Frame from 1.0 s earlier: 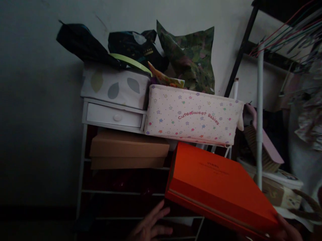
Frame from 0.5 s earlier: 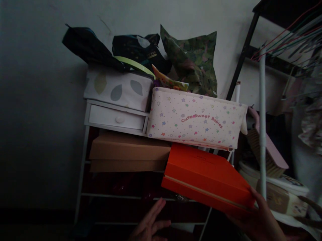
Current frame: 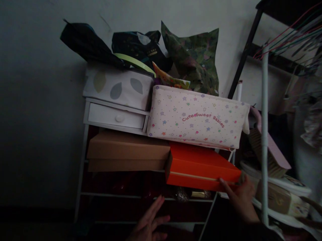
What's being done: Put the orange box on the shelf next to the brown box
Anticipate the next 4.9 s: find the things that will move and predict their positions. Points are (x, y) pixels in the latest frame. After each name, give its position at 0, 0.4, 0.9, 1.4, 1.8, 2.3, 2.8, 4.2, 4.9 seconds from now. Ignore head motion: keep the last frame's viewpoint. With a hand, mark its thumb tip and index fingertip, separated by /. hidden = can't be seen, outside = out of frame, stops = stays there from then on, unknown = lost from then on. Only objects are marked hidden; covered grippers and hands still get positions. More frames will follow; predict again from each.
orange box: (204, 174) (201, 168) (198, 162) stops
red high-heeled shoe: (149, 187) (149, 187) (149, 187) (149, 187) (148, 183) (159, 180) stops
red high-heeled shoe: (120, 184) (120, 184) (120, 184) (120, 184) (120, 184) (120, 184) (120, 184) (140, 182) (142, 179)
left hand: (147, 222)/(160, 200) (151, 218)/(158, 202) (137, 215)/(135, 213) (140, 207)/(141, 203) (145, 199)/(142, 189) (147, 197)/(149, 187) (130, 199)/(126, 196) (138, 195)/(133, 183) (140, 197)/(137, 185)

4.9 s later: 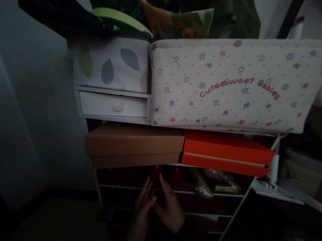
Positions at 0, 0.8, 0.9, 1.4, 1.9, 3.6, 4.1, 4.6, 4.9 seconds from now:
glittery high-heeled shoe: (201, 183) (201, 183) (201, 183) (198, 176) (191, 174) (189, 174) stops
glittery high-heeled shoe: (223, 181) (223, 181) (223, 181) (223, 181) (223, 181) (223, 181) (225, 182) (207, 176) (204, 175)
left hand: (153, 194)/(150, 179) (189, 210)/(192, 192) (193, 210)/(195, 186) (196, 206)/(188, 176) (196, 206)/(184, 179) (187, 200)/(188, 185) (207, 213)/(212, 196) (213, 218)/(205, 186) (208, 215)/(202, 184)

